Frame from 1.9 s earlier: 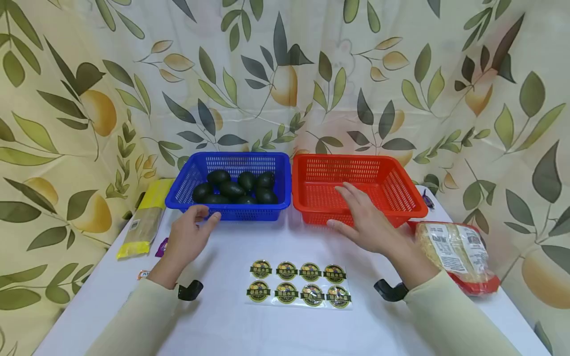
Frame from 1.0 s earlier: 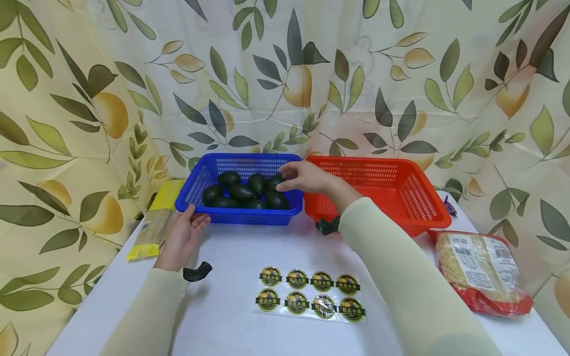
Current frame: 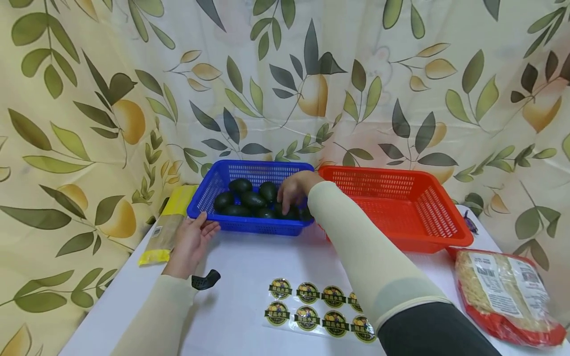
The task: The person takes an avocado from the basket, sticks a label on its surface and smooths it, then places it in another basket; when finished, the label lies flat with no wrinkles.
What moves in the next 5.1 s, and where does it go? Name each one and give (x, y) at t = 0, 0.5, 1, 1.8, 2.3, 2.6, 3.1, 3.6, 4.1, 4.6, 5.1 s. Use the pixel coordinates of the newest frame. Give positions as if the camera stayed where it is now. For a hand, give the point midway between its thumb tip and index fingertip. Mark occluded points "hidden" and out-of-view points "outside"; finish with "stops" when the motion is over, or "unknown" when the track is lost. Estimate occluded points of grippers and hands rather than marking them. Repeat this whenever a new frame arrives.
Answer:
dark green avocado: (285, 211) (284, 211) (285, 199) (315, 243) (310, 254) (310, 253) (311, 251) stops
round gold and black label: (280, 289) (280, 289) (280, 289) (280, 289) (280, 289) (280, 289) (280, 289) (280, 289) (278, 286) (283, 287) (294, 283)
left hand: (214, 213) (214, 212) (214, 213) (213, 213) (214, 213) (213, 213) (218, 215) (280, 281) (284, 288) (284, 288) (297, 281)
right hand: (290, 206) (291, 210) (289, 199) (321, 240) (316, 257) (316, 255) (315, 255) (296, 280) (289, 286) (294, 281) (306, 278)

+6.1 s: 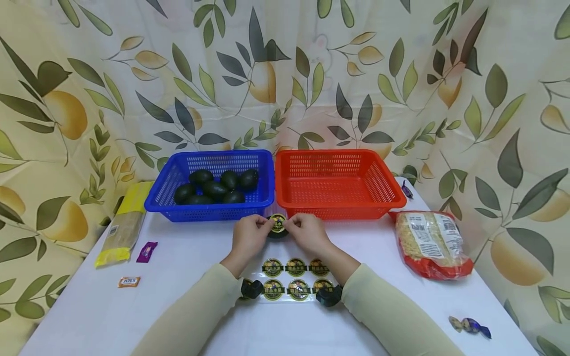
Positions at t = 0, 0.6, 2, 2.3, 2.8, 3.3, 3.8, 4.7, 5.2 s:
dark green avocado: (277, 227) (277, 229) (273, 236) (273, 236) (273, 237) (280, 238) (308, 185) (298, 176) (302, 177)
round gold and black label: (277, 222) (276, 225) (272, 232) (272, 232) (272, 235) (281, 236) (313, 181) (299, 173) (303, 174)
left hand: (282, 222) (281, 225) (281, 229) (280, 228) (276, 231) (280, 223) (301, 205) (299, 205) (282, 214)
right hand: (295, 225) (293, 227) (284, 229) (284, 228) (282, 233) (289, 238) (319, 185) (309, 174) (303, 163)

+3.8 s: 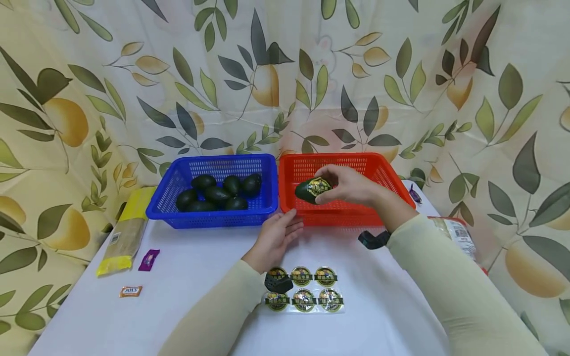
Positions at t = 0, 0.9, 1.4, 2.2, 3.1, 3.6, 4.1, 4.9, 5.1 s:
dark green avocado: (313, 191) (302, 181) (306, 182) stops
dark green avocado: (251, 184) (251, 184) (251, 184) (251, 184) (250, 187) (240, 193) (231, 178) (270, 242) (273, 239)
round gold and black label: (318, 187) (303, 177) stops
left hand: (305, 211) (304, 211) (286, 221) (169, 211) stops
right hand: (324, 191) (313, 178) (307, 167) (251, 165) (250, 188) (246, 191) (240, 179) (277, 242) (279, 241)

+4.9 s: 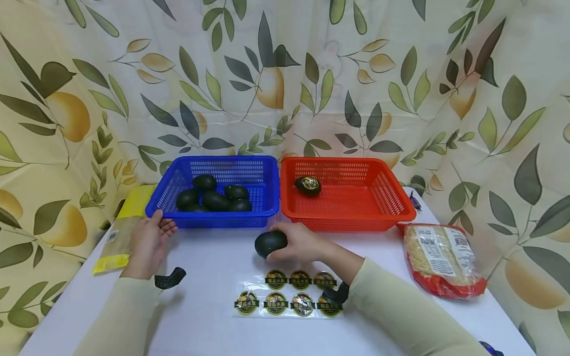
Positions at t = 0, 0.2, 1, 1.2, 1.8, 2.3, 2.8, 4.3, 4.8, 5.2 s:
round gold and black label: (275, 280) (275, 280) (275, 280) (275, 280) (275, 280) (274, 279) (279, 269) (272, 230) (275, 233) (275, 238)
left hand: (171, 211) (171, 211) (171, 212) (187, 216) (272, 280) (273, 280) (275, 276) (277, 234) (279, 236) (278, 241)
right hand: (278, 245) (280, 244) (281, 240) (283, 242) (282, 274) (285, 275) (291, 264) (285, 234) (290, 236) (295, 236)

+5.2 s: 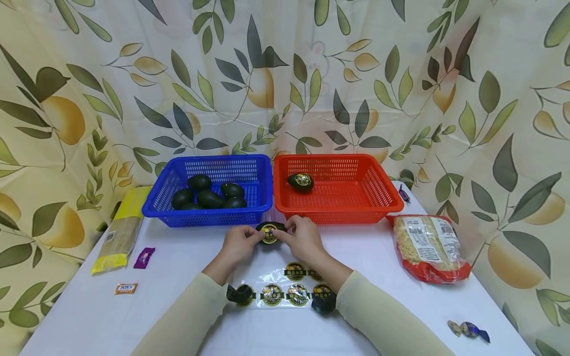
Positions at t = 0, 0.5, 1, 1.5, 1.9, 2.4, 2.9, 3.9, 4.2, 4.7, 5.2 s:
dark green avocado: (270, 234) (273, 235) (273, 236) (275, 236) (274, 237) (280, 241) (324, 195) (323, 182) stops
round gold and black label: (269, 233) (272, 232) (273, 232) (275, 233) (273, 234) (280, 240) (328, 191) (322, 179) stops
left hand: (272, 236) (279, 234) (282, 231) (282, 231) (280, 229) (284, 231) (300, 216) (298, 211) (281, 219) (188, 211) (176, 210)
right hand: (289, 230) (285, 232) (285, 230) (286, 231) (285, 231) (286, 242) (333, 195) (330, 180) (323, 167) (252, 170) (232, 173)

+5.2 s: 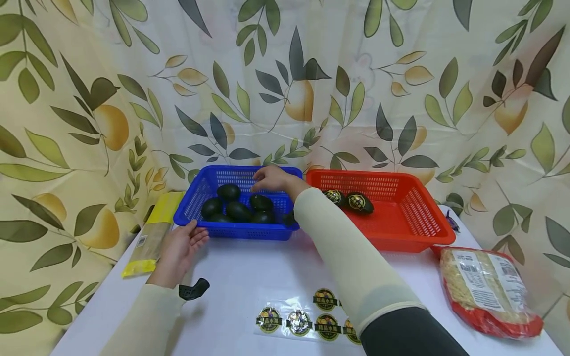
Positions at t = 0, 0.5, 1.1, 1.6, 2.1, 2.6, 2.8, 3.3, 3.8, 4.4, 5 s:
glossy dark green avocado: (261, 203) (261, 202) (256, 190) (295, 245) (303, 261) stops
round gold and black label: (325, 300) (325, 300) (325, 300) (325, 300) (325, 300) (325, 300) (325, 300) (325, 300) (324, 301) (323, 286) (308, 255)
left hand: (206, 220) (207, 220) (207, 220) (207, 221) (208, 221) (207, 221) (210, 224) (310, 297) (323, 302) (325, 292) (312, 261)
right hand: (263, 185) (267, 200) (264, 190) (303, 245) (312, 261) (315, 260) (320, 260) (337, 294) (339, 297) (336, 283) (328, 260)

